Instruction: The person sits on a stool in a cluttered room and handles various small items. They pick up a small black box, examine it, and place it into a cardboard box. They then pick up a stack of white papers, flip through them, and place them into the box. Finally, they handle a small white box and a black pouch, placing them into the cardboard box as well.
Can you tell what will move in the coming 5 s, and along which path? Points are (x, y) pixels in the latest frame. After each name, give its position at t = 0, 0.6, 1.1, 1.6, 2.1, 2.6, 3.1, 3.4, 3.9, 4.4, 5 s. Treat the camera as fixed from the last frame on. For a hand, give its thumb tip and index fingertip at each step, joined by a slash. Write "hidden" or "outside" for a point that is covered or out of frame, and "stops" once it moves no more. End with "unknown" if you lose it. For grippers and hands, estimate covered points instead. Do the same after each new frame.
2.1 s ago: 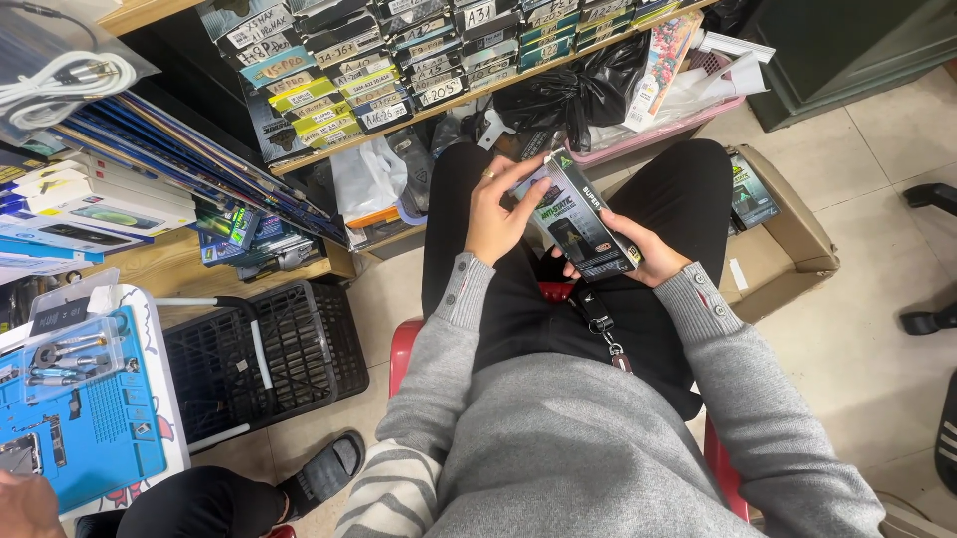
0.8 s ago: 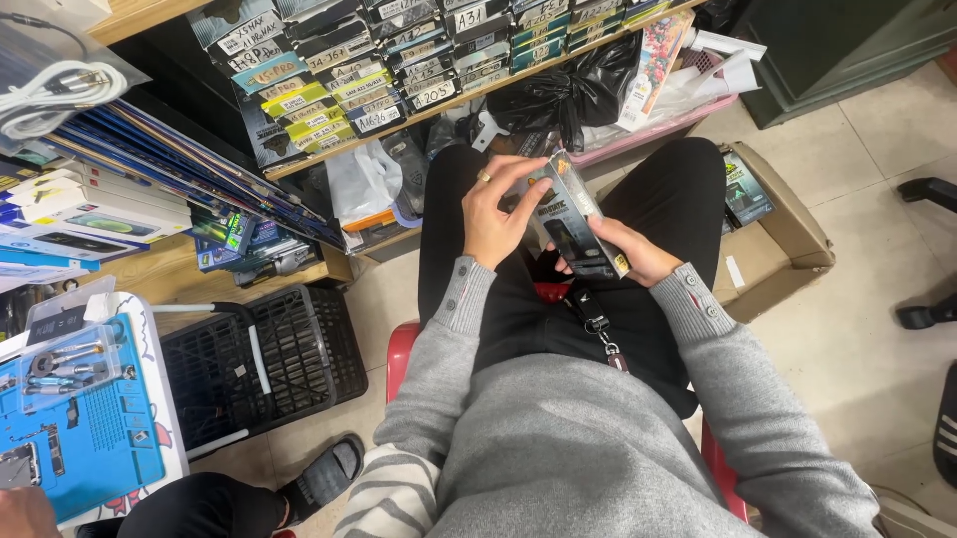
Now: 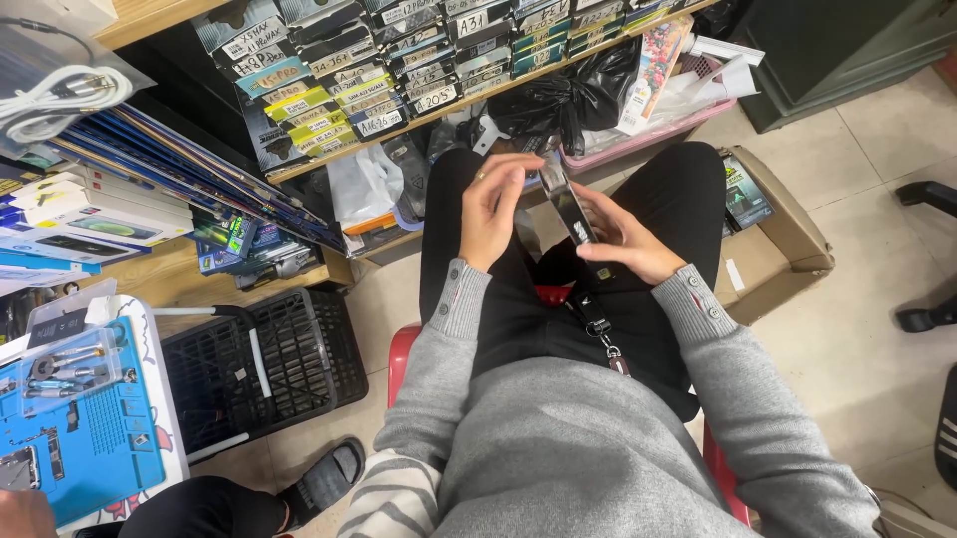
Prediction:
black screen protector box with green print: (567, 206) (563, 227) (288, 205) (237, 182) (257, 148) (255, 126) (254, 138) stops
black screen protector box with handwritten label: hidden hidden hidden hidden hidden hidden hidden (700, 212) (700, 212) (694, 208) (791, 123)
left hand: (519, 170)/(541, 162) (558, 221)/(534, 215) (262, 202)/(252, 214) (256, 194)/(257, 208) (264, 167)/(292, 180) (271, 147)/(312, 175) (428, 176)/(428, 180) (508, 188)/(457, 151) (512, 188)/(468, 142) (512, 188)/(469, 143) (504, 198)/(454, 154)
right hand: (575, 258)/(572, 186) (560, 273)/(565, 187) (563, 247)/(565, 204) (562, 244)/(561, 212) (563, 247)/(561, 217) (565, 248)/(561, 220) (765, 134)/(756, 136) (736, 250)/(727, 252) (702, 248)/(709, 265) (713, 226)/(715, 247) (823, 166)/(803, 173)

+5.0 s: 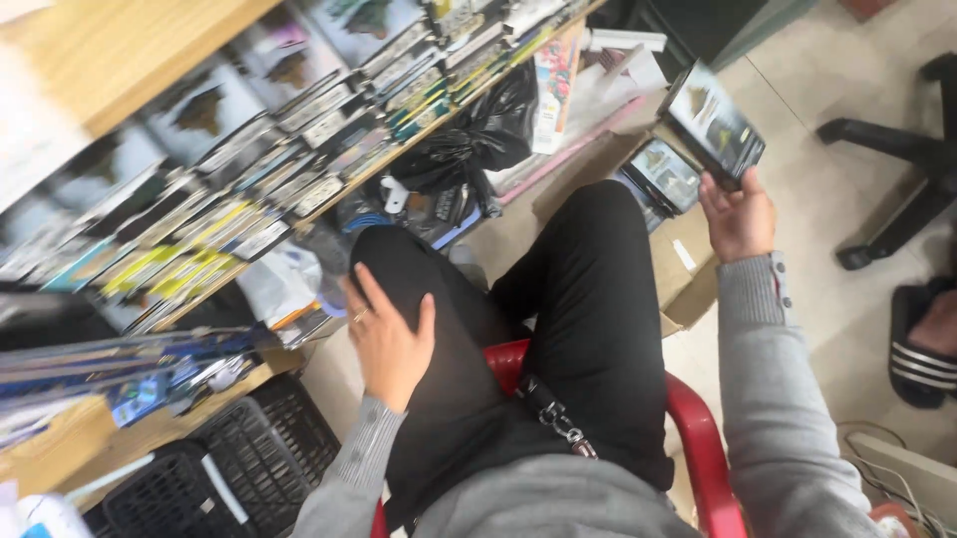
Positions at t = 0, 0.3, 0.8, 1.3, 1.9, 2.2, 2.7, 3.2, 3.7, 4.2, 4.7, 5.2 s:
black screen protector box with handwritten label: (712, 123) (605, 154) (458, 304) (456, 321) (461, 314) (464, 316) (464, 322) (470, 331) (488, 322) (509, 368) (509, 349) (539, 386)
left hand: (428, 300)/(357, 268) (462, 318)/(414, 274) (511, 357)/(421, 289) (472, 324)/(439, 280) (470, 321)/(464, 283) (469, 319)/(466, 282) (471, 327)/(452, 280) (492, 343)/(473, 289) (511, 370)/(431, 315) (554, 429)/(496, 418) (550, 419)/(486, 407) (571, 482)/(561, 452)
right hand: (753, 168)/(734, 172) (651, 190)/(633, 198) (501, 305)/(494, 297) (495, 338)/(498, 322) (493, 330)/(508, 303) (494, 328)/(516, 321) (511, 313)/(501, 300) (504, 306)/(495, 272) (535, 272)/(511, 290) (521, 288)/(508, 314) (525, 285)/(522, 303) (529, 305)/(527, 302)

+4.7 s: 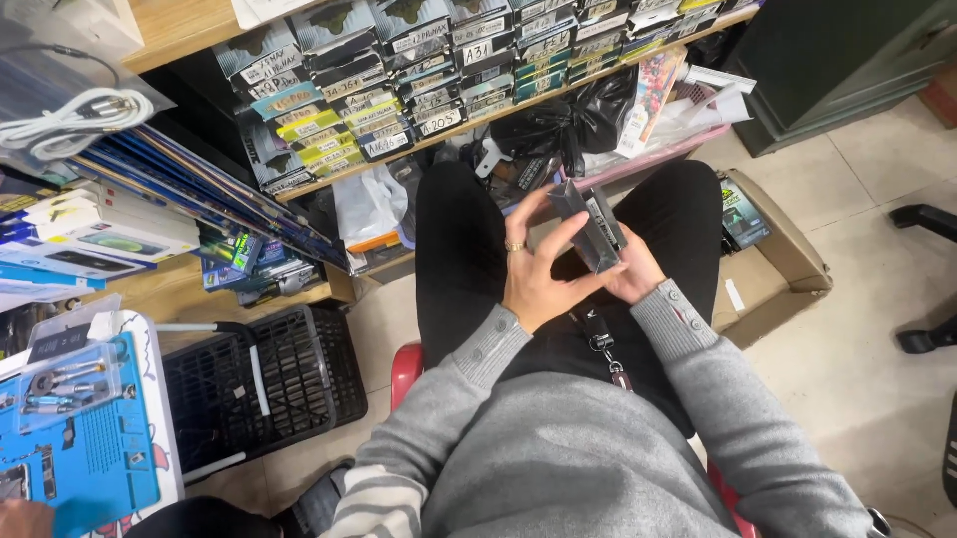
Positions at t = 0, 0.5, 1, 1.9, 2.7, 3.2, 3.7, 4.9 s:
black screen protector box with handwritten label: (589, 227) (609, 257) (586, 258) (478, 197) (528, 293) (539, 321) (539, 321) (792, 293)
stack of white paper sleeves: hidden hidden hidden (597, 211) (626, 186) (578, 229) (547, 217) (529, 215)
left hand: (619, 266)/(582, 212) (624, 325)/(628, 277) (611, 310)/(602, 251) (444, 207)/(390, 173) (547, 213)/(574, 230) (571, 267)/(571, 230) (531, 225)/(565, 247) (526, 218)/(539, 224)
right hand: (601, 216)/(595, 230) (604, 223)/(602, 222) (592, 220)/(583, 218) (633, 200)/(622, 183) (666, 185)/(664, 165) (620, 206)/(618, 176) (620, 202)/(587, 214) (774, 313)/(769, 316)

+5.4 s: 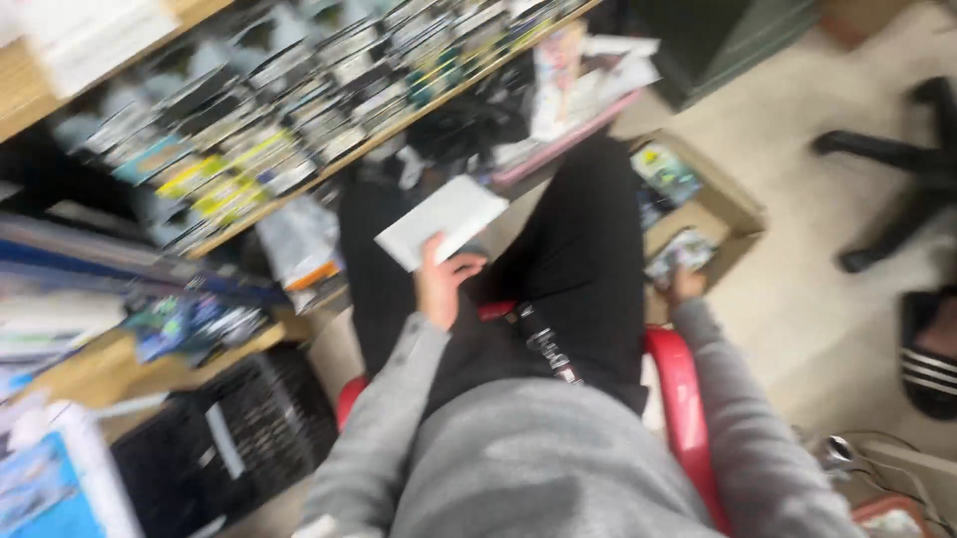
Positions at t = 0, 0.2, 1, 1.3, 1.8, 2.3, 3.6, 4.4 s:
black screen protector box with handwritten label: (679, 257) (629, 278) stops
stack of white paper sleeves: (441, 223) (438, 217) (482, 254) (450, 271) (458, 253) (462, 272) (474, 279) (475, 284)
single white paper sleeve: hidden hidden (487, 242) (489, 247) (520, 218) (501, 209) (466, 222) (475, 239)
black screen protector with gold logo: hidden hidden hidden hidden hidden hidden (521, 178) (490, 191)
left hand: (436, 230)/(451, 229) (441, 232)/(452, 232) (451, 227)/(487, 222) (467, 228)/(486, 238) (449, 219)/(446, 214) (431, 219)/(462, 212) (464, 226)/(476, 242) (476, 235)/(481, 248)
right hand: (679, 249)/(673, 264) (656, 163)/(656, 165) (493, 207)/(497, 179) (499, 191)/(495, 187) (548, 161)/(541, 156) (543, 159)/(531, 162) (552, 144)/(549, 158) (526, 169)/(536, 124)

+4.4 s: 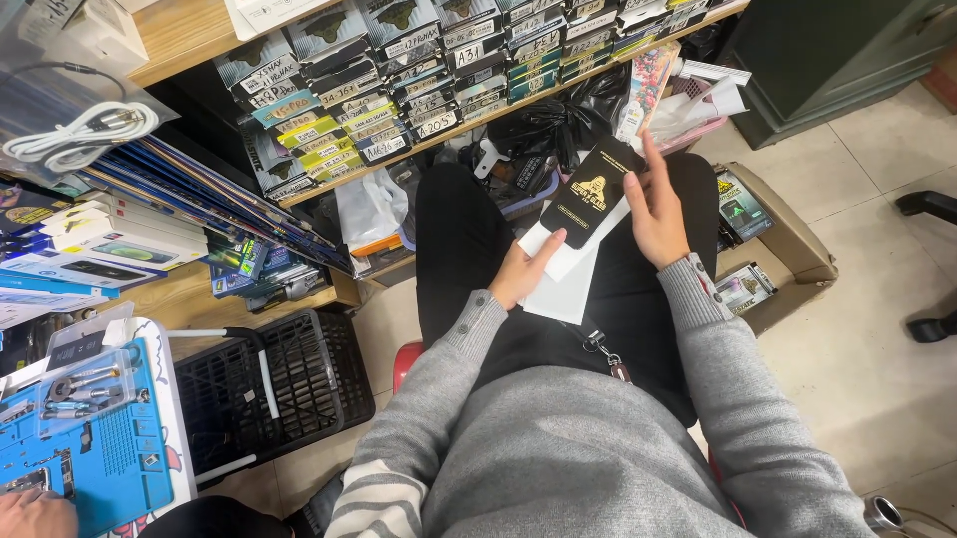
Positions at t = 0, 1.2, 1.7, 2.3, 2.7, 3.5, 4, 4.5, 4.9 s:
single white paper sleeve: (570, 236) (558, 225) (565, 231) (548, 218) (560, 228) (552, 223) (560, 229) (563, 231) (549, 219)
black screen protector with gold logo: (592, 193) (575, 175) (583, 187) (563, 171) (583, 182) (569, 175) (582, 181) (587, 186) (565, 171)
left hand: (575, 231)/(571, 246) (558, 222)/(558, 237) (563, 232)/(561, 249) (549, 224)/(551, 235) (562, 229)/(561, 242) (550, 226)/(551, 234) (561, 226)/(558, 235) (565, 230)/(560, 244) (549, 223)/(550, 231)
right hand: (632, 177)/(650, 137) (602, 195)/(573, 190) (633, 173)/(632, 136) (560, 233)/(538, 212) (614, 185)/(586, 184) (567, 215)/(546, 191) (611, 189)/(576, 185) (613, 179)/(611, 139) (556, 221)/(536, 196)

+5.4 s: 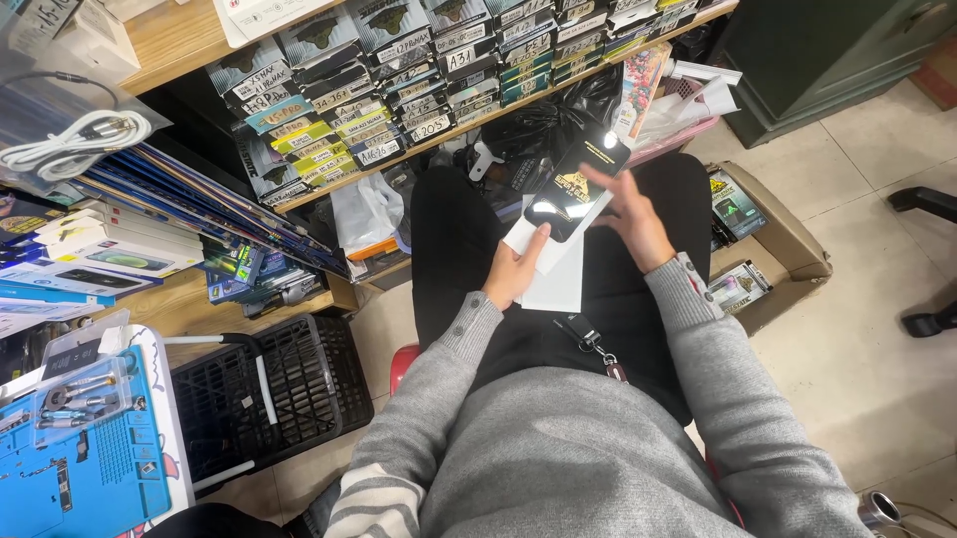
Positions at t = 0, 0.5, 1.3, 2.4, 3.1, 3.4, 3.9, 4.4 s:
right hand: (625, 171)/(583, 169) (609, 180)/(593, 150) (606, 178)/(572, 175) (562, 215)/(543, 187) (573, 203)/(543, 215) (620, 173)/(569, 177) (641, 163)/(625, 130) (618, 177)/(611, 139)

